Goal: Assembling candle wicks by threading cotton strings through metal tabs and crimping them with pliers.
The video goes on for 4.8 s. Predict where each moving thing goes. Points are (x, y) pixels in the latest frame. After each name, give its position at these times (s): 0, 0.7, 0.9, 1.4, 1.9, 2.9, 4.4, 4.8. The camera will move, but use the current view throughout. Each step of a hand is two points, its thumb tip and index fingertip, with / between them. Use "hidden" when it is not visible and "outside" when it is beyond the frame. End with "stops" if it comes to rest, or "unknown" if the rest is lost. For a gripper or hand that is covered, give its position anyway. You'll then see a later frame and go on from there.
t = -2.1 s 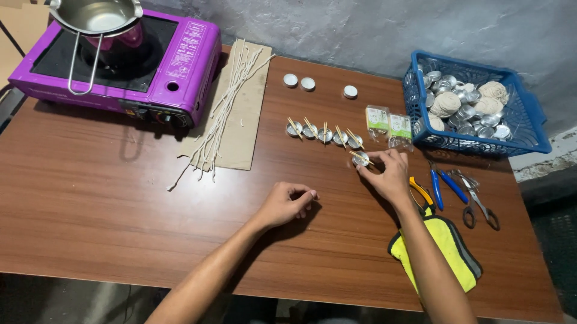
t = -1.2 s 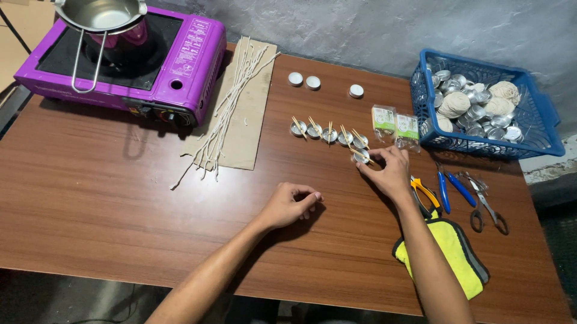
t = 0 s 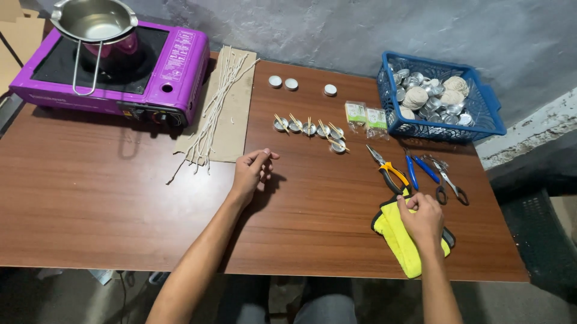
dark-handled scissors: (448, 182) (448, 182) (452, 188) (453, 194) stops
left hand: (268, 152)/(276, 156) (261, 153)/(260, 157) (232, 142)/(231, 139) (211, 140)/(204, 143) (215, 137)/(211, 143) (200, 133)/(199, 131) (214, 131)/(208, 135) (211, 133)/(210, 125)
right hand: (400, 199)/(412, 210) (447, 192)/(459, 191) (444, 194)/(460, 197) (446, 206)/(465, 211) stops

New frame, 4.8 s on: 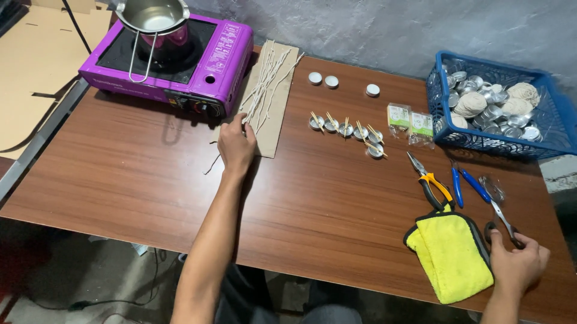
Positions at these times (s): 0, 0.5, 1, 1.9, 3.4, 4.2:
left hand: (248, 125)/(248, 118) (255, 126)/(252, 130) (254, 125)/(251, 128) (247, 117)/(249, 118) (251, 118)/(244, 119) (257, 113)/(246, 114)

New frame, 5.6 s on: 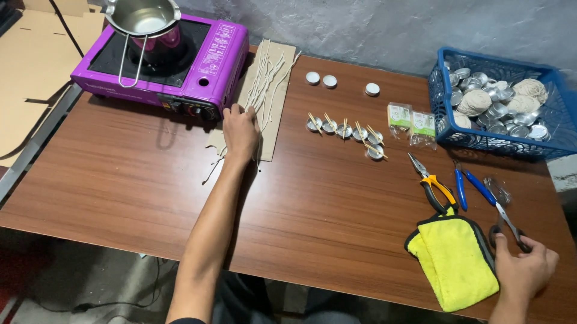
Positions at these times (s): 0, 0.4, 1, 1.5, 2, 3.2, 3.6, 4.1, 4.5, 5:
dark-handled scissors: (505, 219) (504, 218) (503, 218) (504, 217) (503, 218) (477, 192) (491, 205) (473, 214) (387, 208) (381, 209)
long white wick string: hidden hidden hidden (255, 77) (285, 78) (311, 172) (310, 171) (309, 171) (310, 167) (300, 154)
left hand: (254, 117)/(251, 112) (246, 115)/(247, 107) (262, 115)/(254, 116) (246, 102)/(249, 103) (265, 105)/(269, 100) (301, 175)/(300, 175) (302, 174)/(300, 177) (302, 174)/(299, 177) (298, 171)/(294, 175) (289, 160)/(287, 164)
right hand: (500, 236)/(522, 242) (500, 236)/(523, 241) (500, 236)/(523, 240) (499, 235)/(522, 240) (494, 233)/(518, 238) (498, 199)/(456, 207) (509, 211)/(474, 215) (476, 233)/(458, 233) (390, 224)/(378, 234) (385, 234)/(402, 225)

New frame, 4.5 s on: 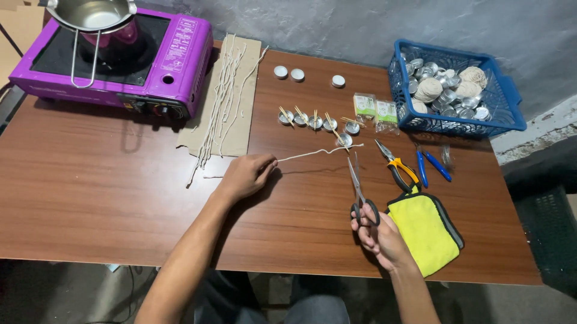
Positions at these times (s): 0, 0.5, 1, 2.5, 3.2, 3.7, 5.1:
long white wick string: (285, 159) (273, 148) (271, 148) (267, 141) stops
left hand: (274, 164)/(270, 168) (264, 155)/(262, 159) (261, 154)/(259, 159) (259, 147)/(258, 154) stops
right hand: (364, 207)/(354, 217) (360, 217)/(374, 207) (363, 211)/(378, 197) (360, 136)/(357, 130) (338, 149)/(355, 134) (344, 146)/(359, 136) (361, 128)/(360, 124)

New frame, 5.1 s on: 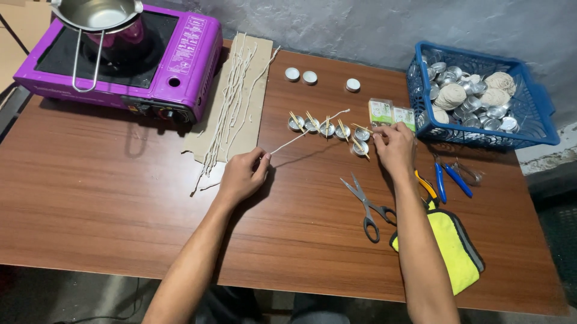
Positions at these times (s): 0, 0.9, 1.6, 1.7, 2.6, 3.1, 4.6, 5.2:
dark-handled scissors: (366, 203) (366, 203) (366, 203) (366, 203) (366, 203) (366, 203) (368, 208) (371, 217)
long white wick string: (278, 149) (277, 150) (276, 149) (277, 149) (276, 149) (277, 151) (289, 175) (287, 171)
left hand: (267, 157)/(266, 162) (268, 157)/(267, 162) (268, 156)/(266, 162) (268, 156)/(266, 162) (267, 156)/(266, 162) (268, 157)/(266, 163) (275, 177)/(281, 175) (274, 171)/(274, 178)
right hand: (377, 137)/(376, 132) (376, 135)/(377, 132) (373, 140)/(375, 138) (372, 141)/(375, 138) (374, 141)/(371, 135) (375, 142)/(369, 133) (373, 237)/(391, 228) (375, 243)/(364, 237)

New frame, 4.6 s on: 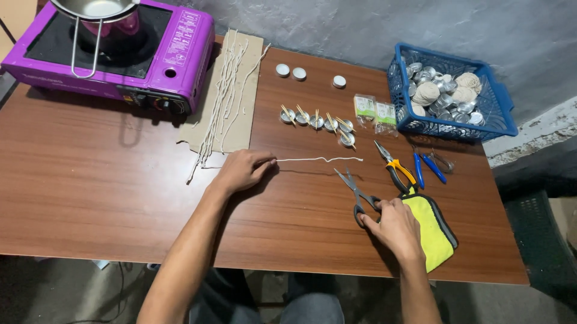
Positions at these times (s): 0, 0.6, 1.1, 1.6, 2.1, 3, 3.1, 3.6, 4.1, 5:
dark-handled scissors: (357, 193) (360, 199) (352, 191) (350, 189) (348, 187) (346, 189) (346, 188) (351, 185) (357, 189) (359, 183)
long white wick string: (285, 160) (283, 156) (281, 161) (282, 164) (282, 164) (280, 163) (279, 162) (270, 146) (229, 108) (231, 115)
left hand: (272, 162)/(277, 161) (270, 157)/(270, 163) (272, 161)/(273, 165) (272, 163)/(274, 167) (272, 164)/(274, 166) (273, 163)/(273, 167) (274, 162)/(273, 167) (264, 148)/(264, 157) (224, 115)/(219, 115) (242, 127)/(240, 123)
right hand: (362, 217)/(378, 209) (365, 221)/(355, 217) (350, 198)/(345, 213) (346, 194)/(345, 210) (345, 194)/(346, 210) (344, 196)/(346, 212) (345, 197)/(346, 212) (374, 186)/(348, 208) (365, 194)/(349, 210) (361, 203)/(379, 191)

